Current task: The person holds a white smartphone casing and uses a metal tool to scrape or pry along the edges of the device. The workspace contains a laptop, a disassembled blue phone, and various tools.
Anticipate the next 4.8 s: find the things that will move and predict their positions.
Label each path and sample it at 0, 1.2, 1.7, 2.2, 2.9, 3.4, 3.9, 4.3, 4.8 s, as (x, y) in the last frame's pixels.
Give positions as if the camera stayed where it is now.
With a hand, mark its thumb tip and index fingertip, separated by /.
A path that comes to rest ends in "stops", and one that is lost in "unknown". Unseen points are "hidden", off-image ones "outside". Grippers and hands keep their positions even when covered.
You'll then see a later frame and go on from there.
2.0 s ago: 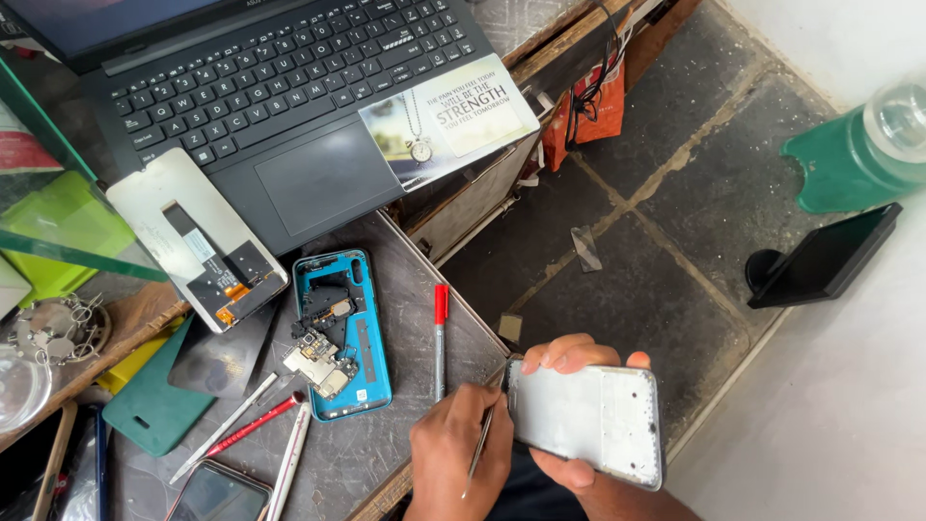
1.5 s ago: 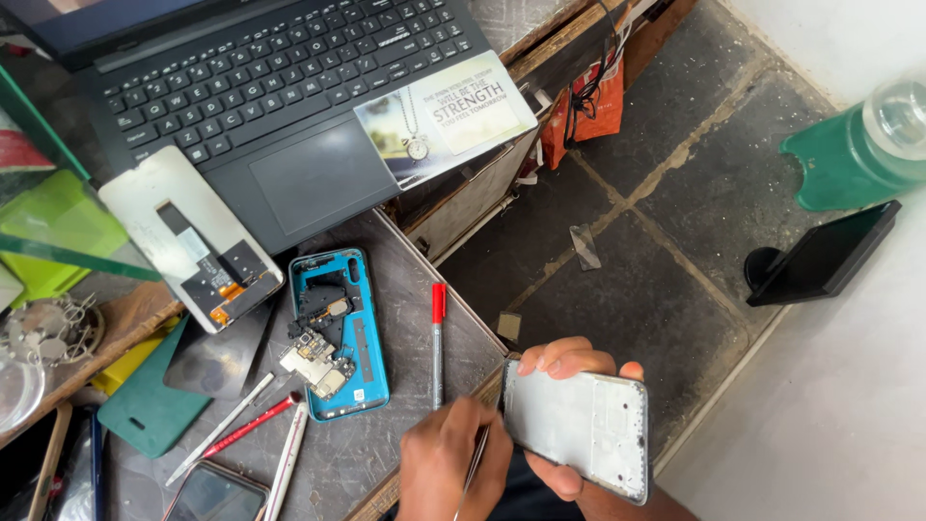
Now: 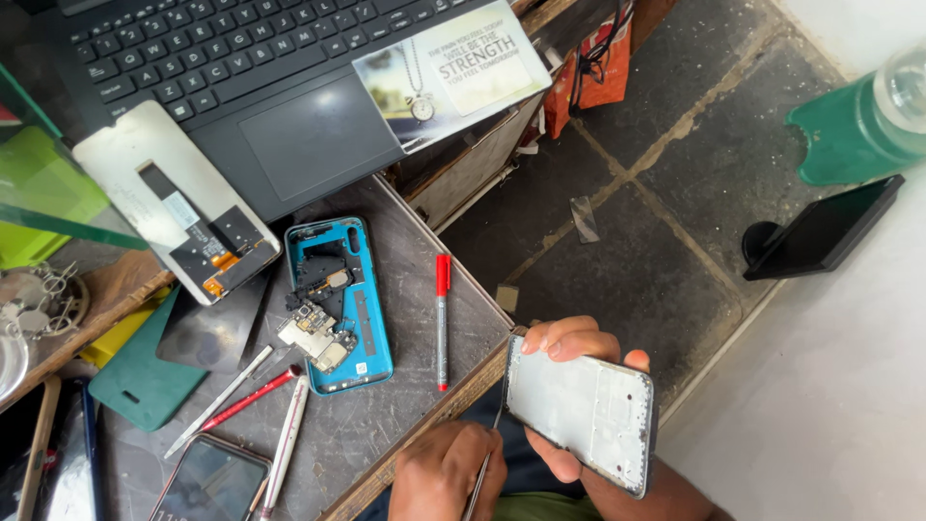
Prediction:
white smartphone casing: (579, 411) (576, 405) (580, 402) (594, 386) (598, 361) (598, 358) stops
metal tweezers: (483, 466) (501, 451) (495, 452) (465, 421) (467, 407) (475, 411) (466, 411) (488, 414) (488, 407)
left hand: (496, 448)/(487, 446) (502, 442)/(508, 425) (508, 422)/(504, 412) (499, 390)/(487, 388) (494, 376)/(484, 376) (494, 372)/(487, 369) (500, 375)/(487, 375) (504, 376)/(496, 367) (504, 374)/(499, 361)
right hand: (569, 489)/(642, 349) (561, 483)/(644, 349) (572, 474)/(646, 340) (605, 459)/(647, 317) (616, 431)/(637, 291) (622, 424)/(637, 285) (618, 422)/(634, 286) (618, 421)/(637, 284) (607, 416)/(627, 282)

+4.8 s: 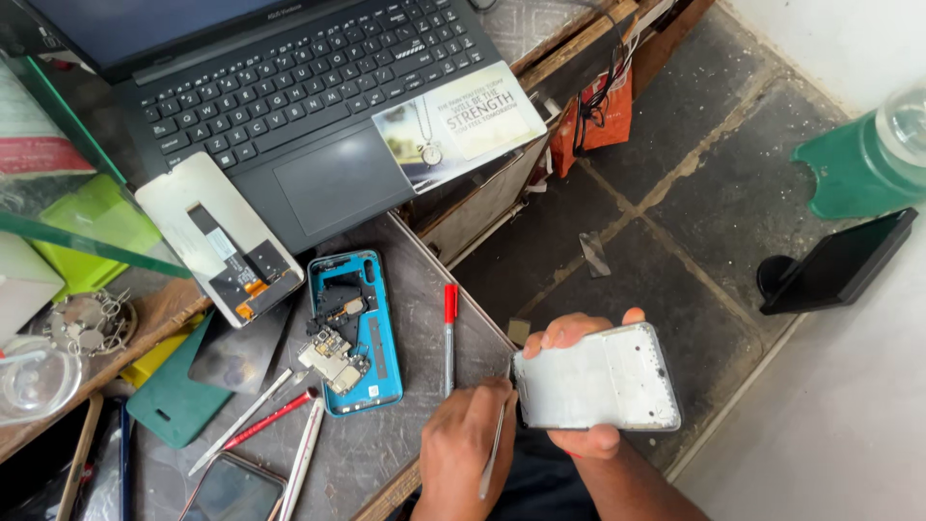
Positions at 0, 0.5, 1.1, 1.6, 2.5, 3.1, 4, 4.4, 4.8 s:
white smartphone casing: (596, 381) (635, 452) (603, 383) (605, 415) (581, 440) (574, 424) (588, 432) (586, 440) (612, 379)
metal tweezers: (496, 434) (459, 418) (488, 441) (490, 451) (500, 445) (510, 441) (493, 449) (504, 449) (479, 458)
left hand: (512, 401)/(507, 388) (481, 392)/(464, 379) (505, 436)/(497, 414) (510, 434)/(490, 430) (523, 418)/(511, 414) (527, 420)/(518, 413) (517, 418)/(504, 413) (520, 415)/(516, 408) (512, 427)/(492, 424)
right hand: (610, 441)/(628, 310) (683, 494)/(664, 411) (607, 437)/(661, 316) (562, 441)/(655, 395) (532, 468)/(611, 463) (536, 468)/(601, 434) (553, 472)/(622, 424) (557, 478)/(627, 407) (624, 422)/(634, 312)

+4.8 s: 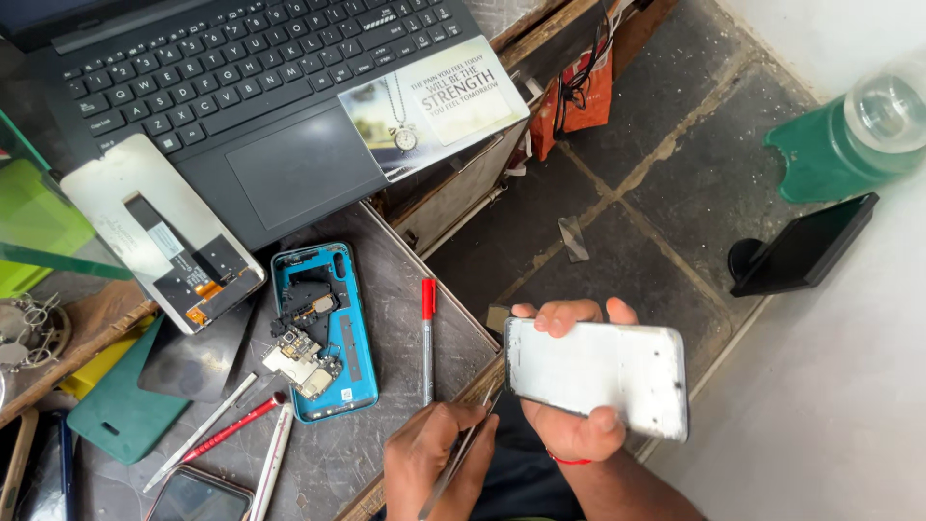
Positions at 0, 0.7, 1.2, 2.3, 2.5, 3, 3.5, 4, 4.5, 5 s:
white smartphone casing: (596, 375) (588, 349) (582, 347) (574, 443) (577, 438) (569, 440) (575, 434) (583, 427) (588, 422) (596, 420)
metal tweezers: (460, 456) (462, 453) (463, 455) (486, 459) (479, 456) (468, 459) (484, 457) (488, 452) (473, 458) (461, 461)
left hand: (493, 422)/(473, 420) (502, 420)/(489, 415) (497, 430)/(483, 425) (503, 423)/(492, 417) (498, 425)/(484, 420) (494, 423)/(478, 419) (503, 419)/(493, 415) (500, 411)/(495, 409) (500, 422)/(487, 422) (496, 426)/(477, 426)
right hand: (608, 419)/(619, 306) (621, 385)/(586, 279) (626, 385)/(579, 276) outside/(614, 437) outside/(618, 434) outside/(608, 448) outside/(619, 425) (583, 509)/(627, 394) (588, 504)/(634, 386) (603, 502)/(636, 378)

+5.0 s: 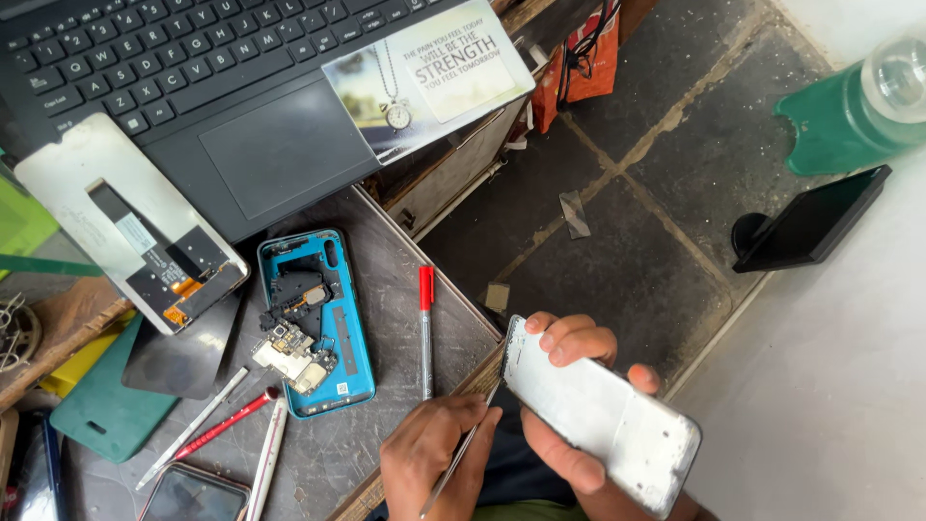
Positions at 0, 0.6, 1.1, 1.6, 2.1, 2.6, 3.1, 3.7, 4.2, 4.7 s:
white smartphone casing: (600, 412) (599, 373) (586, 329) (482, 399) (496, 396) (616, 388) (588, 408) (593, 394) (594, 394) (596, 387)
metal tweezers: (462, 449) (461, 442) (449, 442) (357, 454) (365, 444) (441, 430) (464, 431) (475, 429) (474, 429) (480, 408)
left hand: (496, 413)/(477, 414) (500, 415)/(481, 416) (487, 424)/(475, 414) (407, 414)/(365, 362) (414, 399)/(391, 353) (427, 456)/(408, 401) (486, 424)/(473, 405) (494, 410)/(482, 400) (494, 407)/(486, 399) (499, 393)/(490, 387)
right hand: (606, 494)/(643, 370) (640, 432)/(637, 319) (648, 364)/(589, 265) (517, 306)/(417, 388) (589, 416)/(529, 295) (657, 471)/(631, 310) (597, 490)/(616, 337) (618, 462)/(621, 328) (622, 458)/(623, 327) (630, 450)/(624, 320)

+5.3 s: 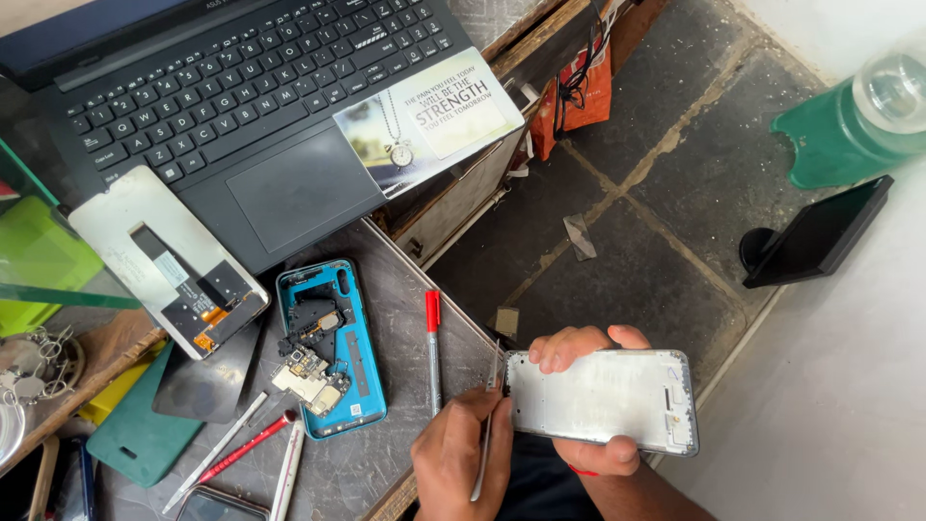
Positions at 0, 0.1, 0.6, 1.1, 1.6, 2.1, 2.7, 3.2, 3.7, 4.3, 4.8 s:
white smartphone casing: (602, 399) (602, 402) (597, 397) (597, 434) (600, 435) (600, 435) (597, 437) (599, 437) (599, 436) (601, 435) (608, 390)
metal tweezers: (486, 428) (489, 424) (475, 434) (488, 460) (493, 453) (486, 458) (482, 454) (485, 462) (481, 447) (492, 441) (472, 442)
left hand: (506, 404)/(493, 400) (511, 408)/(497, 399) (503, 426)/(479, 400) (506, 431)/(494, 426) (509, 418)/(497, 414) (507, 418)/(496, 417) (500, 420)/(491, 415) (506, 424)/(495, 420) (502, 414)/(491, 414) (508, 406)/(502, 401) (499, 408)/(484, 406)
right hand: (638, 457)/(620, 326) (638, 459)/(619, 328) (638, 465)/(615, 327) (613, 517)/(633, 361) (600, 513)/(629, 361) (604, 512)/(632, 359) (611, 512)/(630, 359) (605, 506)/(625, 360) (609, 520)/(632, 362) (603, 505)/(628, 358) (656, 423)/(605, 311)

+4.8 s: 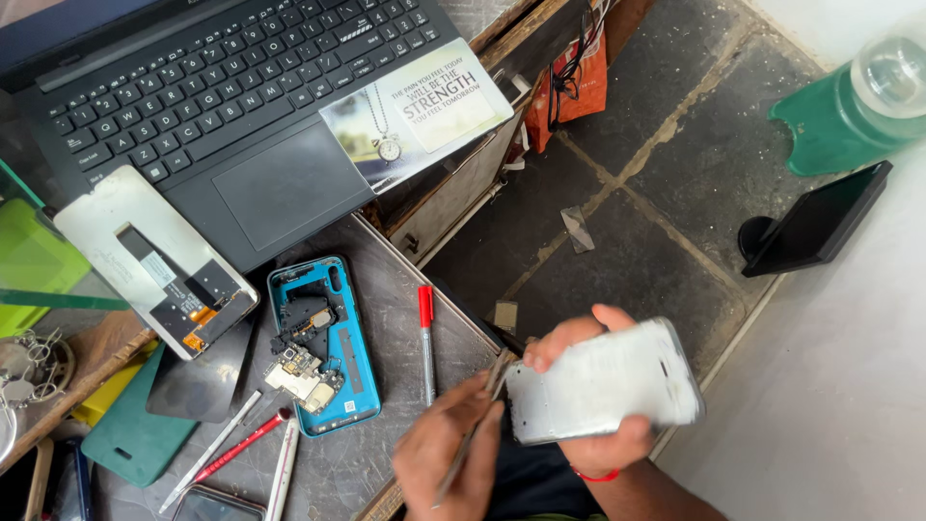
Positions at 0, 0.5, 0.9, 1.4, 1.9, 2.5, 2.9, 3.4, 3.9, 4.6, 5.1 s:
white smartphone casing: (603, 382) (561, 359) (570, 371) (565, 365) (563, 365) (566, 359) (569, 360) (564, 361) (569, 358) (571, 360) (564, 362)
metal tweezers: (469, 437) (464, 476) (464, 478) (474, 474) (479, 473) (491, 456) (486, 459) (475, 467) (464, 449) (490, 432) (466, 427)
left hand: (496, 402)/(480, 401) (480, 453)/(466, 460) (480, 450)/(467, 464) (488, 451)/(483, 447) (486, 451)/(483, 448) (498, 430)/(496, 428) (499, 427)/(493, 424) (490, 432)/(484, 428) (488, 415)/(475, 418) (503, 409)/(496, 406) (487, 402)/(478, 406)
right hand: (651, 415)/(600, 304) (611, 320)/(545, 275) (619, 345)/(561, 284) (615, 332)/(557, 282) (611, 329)/(554, 283) (613, 319)/(554, 278) (613, 322)/(555, 279) (614, 322)/(555, 279) (618, 324)/(559, 278) (615, 325)/(556, 279) (610, 328)/(551, 284)

